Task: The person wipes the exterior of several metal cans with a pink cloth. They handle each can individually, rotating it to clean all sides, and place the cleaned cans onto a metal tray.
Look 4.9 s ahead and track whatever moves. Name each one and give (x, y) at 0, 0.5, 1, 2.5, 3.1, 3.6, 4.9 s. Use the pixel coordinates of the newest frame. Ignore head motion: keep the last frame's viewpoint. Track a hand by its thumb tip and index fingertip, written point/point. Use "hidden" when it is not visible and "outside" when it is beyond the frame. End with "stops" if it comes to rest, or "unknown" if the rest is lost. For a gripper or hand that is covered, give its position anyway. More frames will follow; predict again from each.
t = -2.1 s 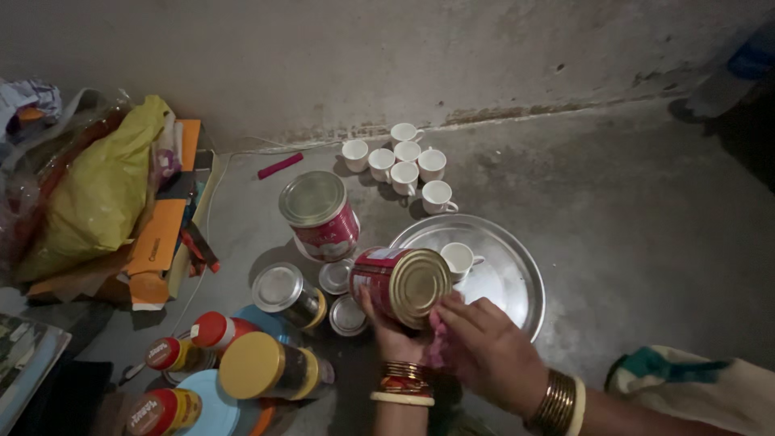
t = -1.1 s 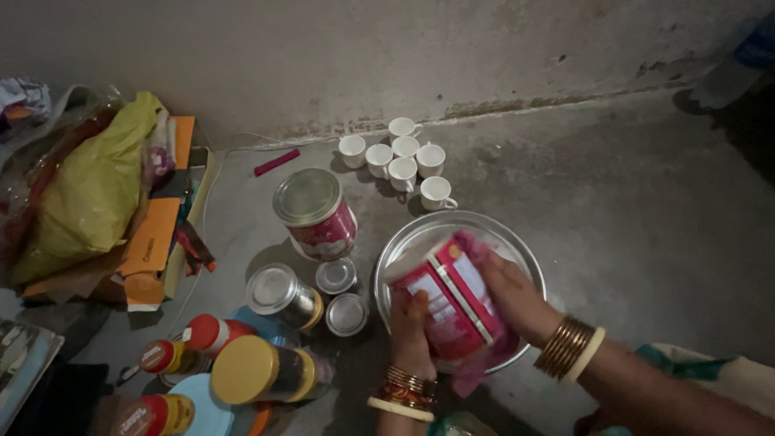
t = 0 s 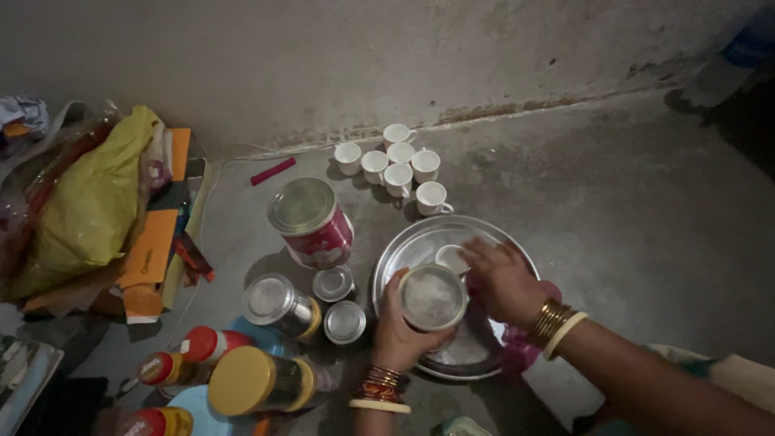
pink cloth: (523, 339) (523, 339) (523, 339) (523, 339) (523, 339) (523, 339) (415, 278)
white teacup: (452, 260) (464, 258) (406, 278) (409, 278) (465, 224) (476, 233) (471, 241)
left hand: (453, 334)/(400, 268) (450, 342)/(398, 263) (423, 305)/(400, 251) (402, 310)/(407, 252) (388, 271)/(370, 246) (342, 278)/(379, 257) (391, 284)/(421, 279)
right hand: (474, 291)/(457, 250) (467, 288)/(459, 276) (419, 323)/(409, 309) (459, 256)/(443, 240) (455, 247)/(451, 200) (470, 254)/(471, 211) (425, 328)/(406, 282)

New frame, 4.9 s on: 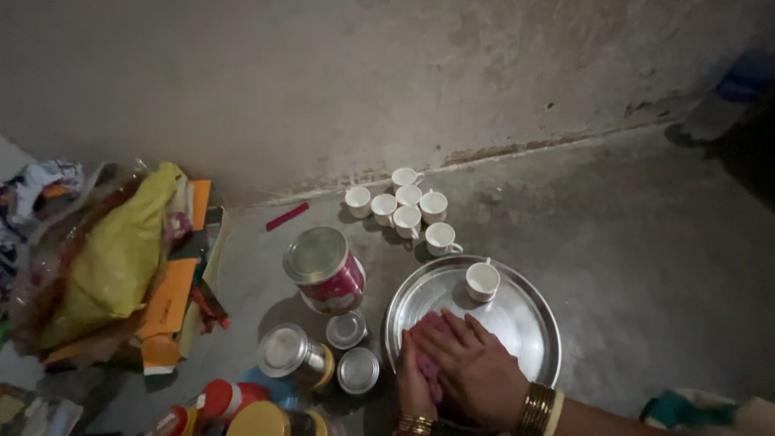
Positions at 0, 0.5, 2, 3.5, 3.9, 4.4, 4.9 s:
pink rasgulla metal can: (434, 363) (442, 361) (432, 377) (434, 379) (430, 377) (430, 372) (429, 357)
pink cloth: (430, 343) (459, 360) (480, 350) (481, 399) (480, 406) (471, 396) (477, 353)
left hand: (403, 332)/(433, 325) (416, 333)/(430, 324) (408, 336)/(428, 325) (411, 339)/(430, 327) (410, 336)/(427, 322) (404, 338)/(423, 324) (471, 366)/(415, 315)
right hand: (440, 381)/(418, 333) (471, 387)/(464, 347) (450, 396)/(417, 363) (457, 419)/(426, 375) (463, 363)/(444, 332) (474, 369)/(443, 339) (478, 314)/(462, 286)

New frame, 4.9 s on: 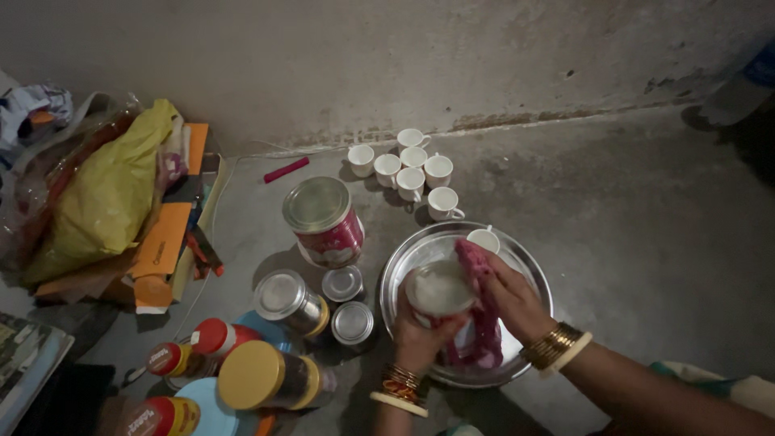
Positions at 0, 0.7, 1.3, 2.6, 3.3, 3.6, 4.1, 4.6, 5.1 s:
pink rasgulla metal can: (441, 299) (463, 324) (445, 322) (432, 311) (433, 308) (392, 297) (413, 294) stops
pink cloth: (480, 305) (495, 338) (447, 272) (447, 305) (463, 320) (425, 329) (445, 351) (450, 336) (424, 357)
left hand: (467, 321)/(415, 270) (423, 297)/(424, 270) (421, 294)/(414, 276) (419, 290)/(395, 274) (391, 283)/(391, 273) (349, 282)/(352, 272) (395, 279)/(377, 264) (386, 284)/(375, 268) (370, 291)/(370, 279)
right hand: (479, 271)/(465, 244) (474, 255)/(444, 246) (453, 289)/(435, 245) (441, 300)/(423, 257) (457, 276)/(443, 242) (415, 364)/(393, 321) (436, 335)/(417, 280) (449, 297)/(438, 254) (420, 369)/(396, 318)

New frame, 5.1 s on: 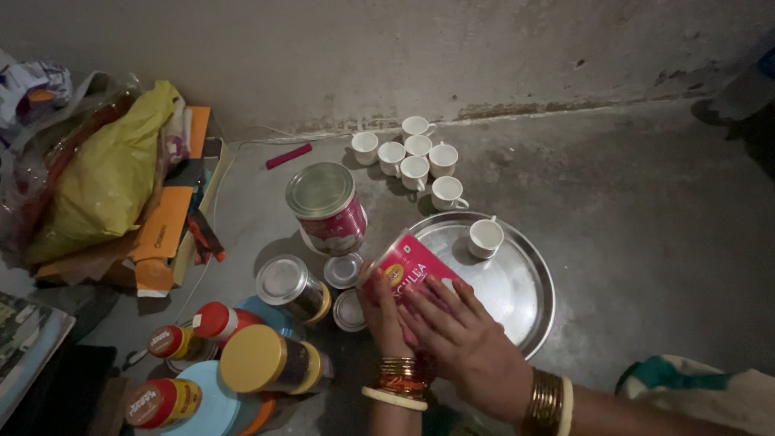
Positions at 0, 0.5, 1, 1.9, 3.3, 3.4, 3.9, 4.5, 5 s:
pink rasgulla metal can: (415, 285) (433, 295) (416, 286) (418, 286) (440, 294) (439, 294) (424, 285) (449, 276) (440, 285)
pink cloth: (429, 345) (485, 330) (438, 319) (436, 326) (489, 329) (488, 334) (454, 321) (483, 313) (476, 322)
left hand: (375, 277)/(374, 266) (380, 283)/(404, 265) (391, 267)/(379, 253) (396, 272)/(392, 250) (393, 280)/(397, 246) (399, 272)/(387, 248) (433, 276)/(400, 251) (417, 272)/(396, 247) (421, 280)/(413, 246)
right hand: (424, 357)/(402, 305) (475, 256)/(449, 253) (445, 310)/(432, 250) (439, 322)/(420, 267) (484, 246)/(454, 245) (486, 245)/(459, 242) (459, 296)/(452, 231) (495, 241)/(466, 233) (480, 259)/(458, 224)

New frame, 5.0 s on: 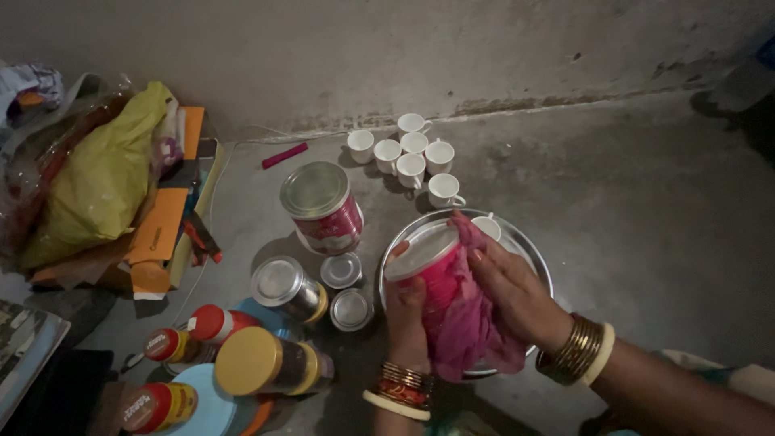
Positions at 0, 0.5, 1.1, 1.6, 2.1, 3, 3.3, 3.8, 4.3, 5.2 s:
pink rasgulla metal can: (436, 281) (446, 280) (391, 275) (439, 261) (430, 285) (430, 283) (408, 273) (406, 268) (432, 278) (416, 277)
pink cloth: (472, 317) (488, 326) (470, 296) (493, 270) (470, 248) (470, 243) (480, 282) (468, 316) (495, 272) (458, 269)
left hand: (417, 277)/(409, 242) (421, 284)/(415, 245) (335, 276)/(345, 251) (422, 278)/(382, 240) (383, 264)/(405, 253) (369, 281)/(393, 246) (353, 284)/(365, 248) (360, 283)/(360, 244) (385, 282)/(385, 240) (372, 273)/(386, 242)
right hand: (475, 254)/(453, 219) (491, 239)/(459, 250) (479, 282)/(460, 272) (489, 239)/(466, 225) (478, 278)/(468, 226) (488, 270)/(464, 234) (486, 290)/(471, 269) (477, 300)/(441, 269) (499, 247)/(486, 224) (475, 293)/(453, 272)

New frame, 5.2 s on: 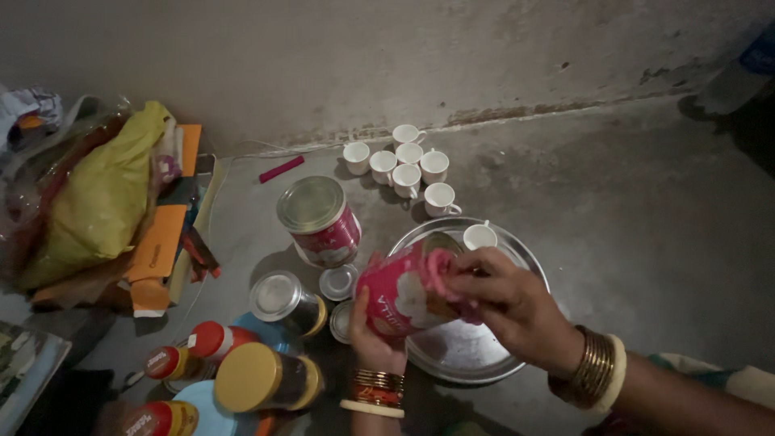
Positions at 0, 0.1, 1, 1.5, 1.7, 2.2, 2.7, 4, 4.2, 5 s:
pink rasgulla metal can: (407, 289) (403, 288) (410, 302) (435, 281) (436, 285) (442, 289) (458, 310) (436, 317) (440, 304) (438, 313)
pink cloth: (446, 281) (434, 295) (447, 274) (464, 301) (472, 330) (518, 276) (453, 262) (461, 282) (455, 299) (450, 291)
left hand: (362, 287)/(377, 255) (352, 288)/(374, 258) (362, 286)/(401, 270) (405, 292)/(373, 252) (434, 302)/(380, 254) (451, 313)/(406, 251) (485, 322)/(429, 263) (453, 329)/(412, 279) (449, 316)/(419, 274) (456, 330)/(413, 275)
right hand: (463, 305)/(440, 285) (462, 318)/(437, 305) (450, 358)/(420, 304) (483, 264)/(464, 240) (490, 249)/(467, 292) (491, 237)/(488, 253) (463, 277)/(439, 260) (440, 330)/(418, 285) (438, 358)/(414, 312) (445, 333)/(412, 288)

